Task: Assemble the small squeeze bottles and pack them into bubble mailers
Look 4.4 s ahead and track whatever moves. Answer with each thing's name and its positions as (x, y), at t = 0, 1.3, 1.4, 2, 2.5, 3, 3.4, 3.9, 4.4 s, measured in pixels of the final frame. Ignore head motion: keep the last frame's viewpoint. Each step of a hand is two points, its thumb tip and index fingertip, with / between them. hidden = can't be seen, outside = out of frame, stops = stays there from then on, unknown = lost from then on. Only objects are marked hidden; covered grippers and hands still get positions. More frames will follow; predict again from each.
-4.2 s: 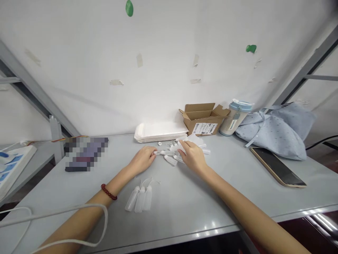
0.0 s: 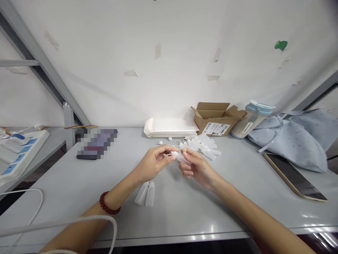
left hand: (176, 156)/(180, 153) (176, 156)/(172, 166) (176, 155)/(169, 168) (179, 162)/(179, 161) (176, 155)/(175, 165) (178, 156)/(173, 168) (179, 157)/(175, 171) (178, 162)/(175, 166) (176, 158)/(170, 171)
right hand: (183, 151)/(186, 157) (181, 154)/(184, 160) (180, 156)/(183, 160) (183, 150)/(187, 160) (181, 153)/(184, 158) (181, 155)/(182, 157) (182, 154)/(183, 159) (181, 156)/(184, 159) (178, 158)/(181, 161)

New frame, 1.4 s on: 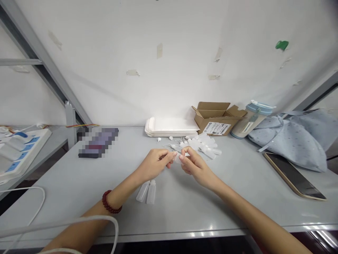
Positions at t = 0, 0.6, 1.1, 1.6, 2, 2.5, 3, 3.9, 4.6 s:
left hand: (177, 153)/(170, 167) (180, 160)/(179, 159) (177, 153)/(176, 164) (179, 155)/(174, 167) (180, 156)/(176, 169) (179, 160)/(176, 164) (177, 157)/(171, 169) (176, 150)/(171, 166) (174, 163)/(172, 169)
right hand: (181, 155)/(184, 159) (184, 149)/(188, 159) (182, 151)/(184, 156) (182, 154)/(183, 156) (183, 153)/(183, 158) (181, 154)/(185, 158) (179, 157)/(181, 159) (181, 158)/(177, 156) (180, 154)/(187, 162)

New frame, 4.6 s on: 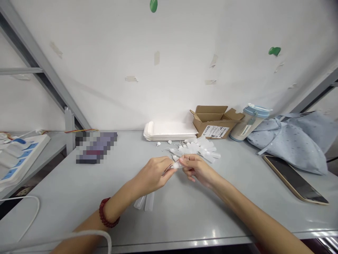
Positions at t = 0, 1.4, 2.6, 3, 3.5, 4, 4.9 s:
small translucent squeeze bottle: (180, 164) (190, 149) hidden hidden hidden hidden hidden
small translucent squeeze bottle: (149, 202) (149, 202) (168, 177) (176, 161) (169, 166) (172, 166) (173, 163)
small white cap: (158, 143) (157, 148) (159, 151) (164, 155) (164, 156) (163, 161) (165, 160)
left hand: (172, 168)/(170, 174) (156, 151)/(161, 150) (159, 153)/(161, 151) (167, 156)/(168, 154) (166, 159)/(169, 154) (163, 164)/(167, 161) (169, 160)/(168, 167)
right hand: (178, 159)/(186, 167) (189, 149)/(186, 143) (165, 188)/(168, 188) (175, 168)/(172, 167) (171, 179)/(166, 180) (179, 165)/(177, 168) (178, 157)/(175, 163)

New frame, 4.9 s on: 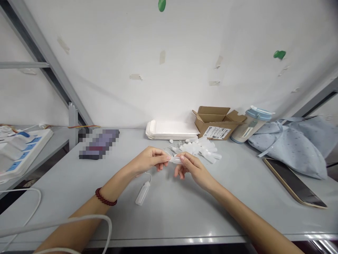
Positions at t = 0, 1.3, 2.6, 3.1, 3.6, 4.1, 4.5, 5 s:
small white cap: (169, 158) (175, 156) (175, 158) (175, 158) (176, 162) (177, 161) (176, 158) (178, 158)
left hand: (172, 158)/(169, 165) (176, 156)/(176, 164) (177, 159)/(178, 162) (177, 154)/(174, 169) (178, 163)/(174, 167) (178, 161)/(175, 168) (177, 153)/(172, 169) (177, 158)/(174, 168)
right hand: (181, 156)/(177, 162) (186, 150)/(180, 160) (184, 153)/(187, 165) (184, 156)/(180, 160) (183, 153)/(188, 165) (184, 151)/(188, 163) (180, 158)/(178, 161) (183, 155)/(181, 161)

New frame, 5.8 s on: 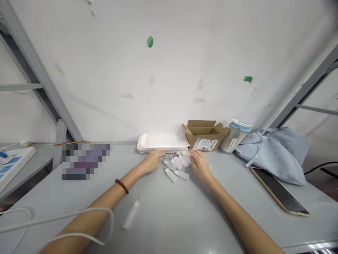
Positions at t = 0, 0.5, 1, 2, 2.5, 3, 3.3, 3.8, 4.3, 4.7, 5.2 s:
small translucent squeeze bottle: (130, 215) (130, 215) (136, 213) (152, 184) (154, 187) (158, 183) (159, 180) (162, 178) stops
small white cap: (163, 155) (147, 163) (151, 167) (151, 174) (151, 181) (154, 180) (156, 176) (157, 176) (158, 177) (158, 176) (161, 177)
left hand: (159, 159)/(167, 158) (148, 166)/(149, 162) (154, 169)/(153, 166) (155, 172)/(151, 178) (157, 177)/(150, 184) (158, 178)/(157, 179) (158, 174)/(157, 176) (161, 178)/(160, 177) (161, 177)/(161, 178) (160, 172)/(156, 188) (162, 174)/(156, 188)
right hand: (191, 155)/(187, 152) (165, 188)/(159, 179) (137, 232)/(133, 223) (159, 198)/(154, 200) (162, 200)/(157, 201) (167, 189)/(160, 193) (166, 185)/(159, 186) (169, 174)/(165, 180) (170, 174)/(165, 179) (169, 173)/(165, 178) (166, 177)/(164, 175)

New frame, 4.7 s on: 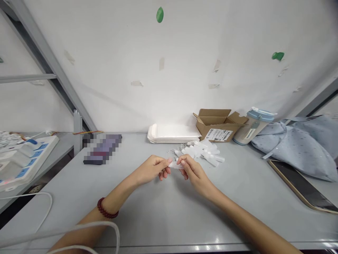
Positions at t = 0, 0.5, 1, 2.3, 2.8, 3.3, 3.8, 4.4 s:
small translucent squeeze bottle: (176, 165) (179, 166) (178, 167) (179, 170) (181, 169) (181, 162) stops
small white cap: (171, 164) (174, 165) (173, 165) (173, 168) (175, 166) (178, 159) stops
left hand: (173, 159)/(169, 175) (175, 161)/(170, 174) (174, 167)/(177, 172) (175, 162)/(169, 176) (176, 167)/(176, 174) (171, 156)/(171, 164) stops
right hand: (182, 161)/(177, 166) (179, 165)/(176, 163) (178, 169)/(173, 165) (174, 173)/(174, 166) (177, 168)/(177, 167) (181, 158)/(182, 160) (184, 155)/(184, 157) (183, 157)/(183, 160)

